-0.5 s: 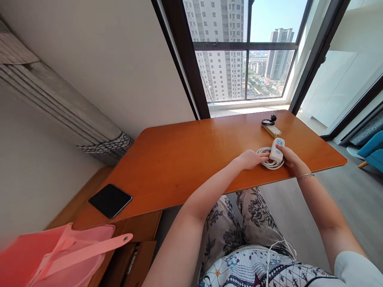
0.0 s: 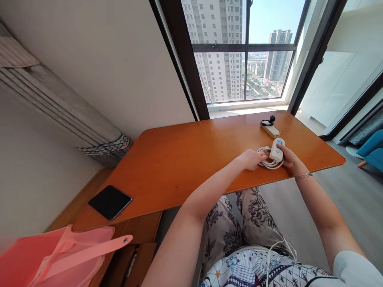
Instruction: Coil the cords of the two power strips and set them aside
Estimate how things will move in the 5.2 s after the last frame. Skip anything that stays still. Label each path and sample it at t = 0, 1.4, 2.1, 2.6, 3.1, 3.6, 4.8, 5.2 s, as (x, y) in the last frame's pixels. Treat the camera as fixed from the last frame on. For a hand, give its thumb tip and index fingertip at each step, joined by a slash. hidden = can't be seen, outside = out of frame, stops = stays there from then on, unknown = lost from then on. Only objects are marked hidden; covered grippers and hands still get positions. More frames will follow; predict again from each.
left hand: (258, 165)/(266, 161) (254, 169)/(257, 165) (264, 167)/(263, 156) (262, 162)/(259, 161) (264, 167)/(260, 156) (262, 163)/(263, 152) (258, 156)/(265, 154) (263, 162)/(264, 157)
right hand: (275, 144)/(272, 146) (269, 147)/(270, 147) (274, 149)/(278, 144) (272, 148)/(274, 144) (272, 147)/(273, 140) (268, 145)/(271, 139) (267, 148)/(268, 143) (271, 149)/(271, 144)

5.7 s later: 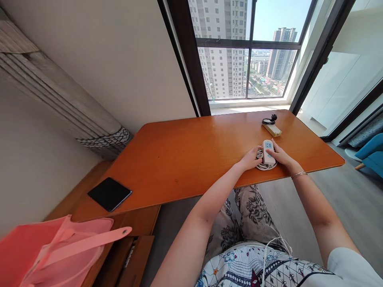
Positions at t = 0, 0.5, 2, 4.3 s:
white power strip with coiled white cord: (267, 155) (270, 156) (275, 157) (286, 150)
left hand: (260, 160)/(264, 150) (262, 173)/(264, 147) (257, 157)/(255, 146) (253, 160)/(255, 152)
right hand: (266, 150)/(269, 140) (271, 150)/(275, 141) (259, 162)/(256, 151) (282, 128)/(287, 127)

